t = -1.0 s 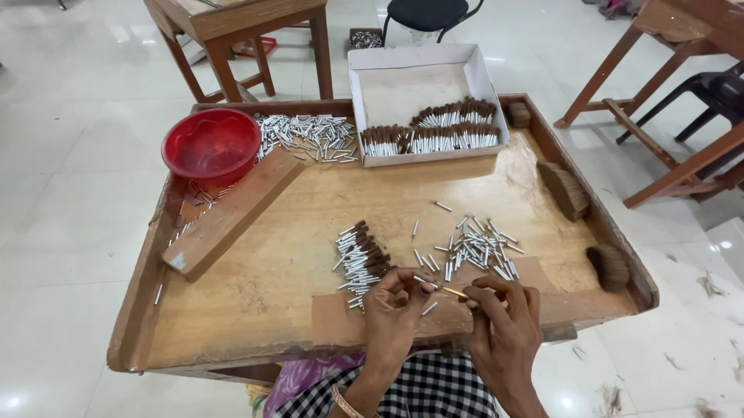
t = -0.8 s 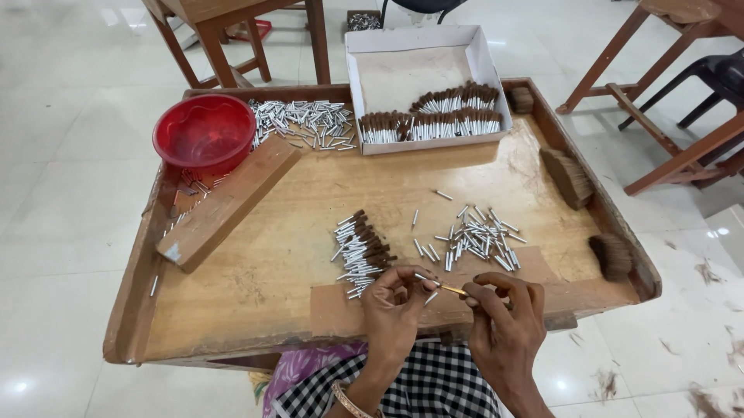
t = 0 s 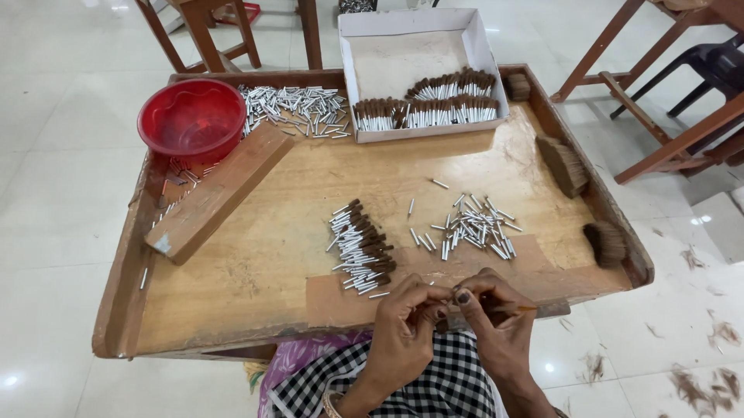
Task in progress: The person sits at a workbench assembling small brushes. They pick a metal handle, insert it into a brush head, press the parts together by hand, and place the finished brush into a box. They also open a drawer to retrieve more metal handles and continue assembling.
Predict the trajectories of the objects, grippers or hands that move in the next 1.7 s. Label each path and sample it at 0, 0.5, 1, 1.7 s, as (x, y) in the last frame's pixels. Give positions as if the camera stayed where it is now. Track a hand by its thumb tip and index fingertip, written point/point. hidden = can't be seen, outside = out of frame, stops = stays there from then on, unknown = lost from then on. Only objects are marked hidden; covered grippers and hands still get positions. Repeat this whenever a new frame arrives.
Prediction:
thin yellow stick tool: (511, 308) (476, 305) (444, 303) (449, 303)
silver metal ferrule tube: (439, 302) (425, 300) (433, 297) (424, 296)
left hand: (442, 310)/(451, 302) (435, 297)/(440, 301) (417, 304)/(422, 286) (437, 299)/(433, 296)
right hand: (458, 294)/(456, 293) (441, 306)/(443, 301) (456, 294)/(446, 283) (467, 310)/(456, 298)

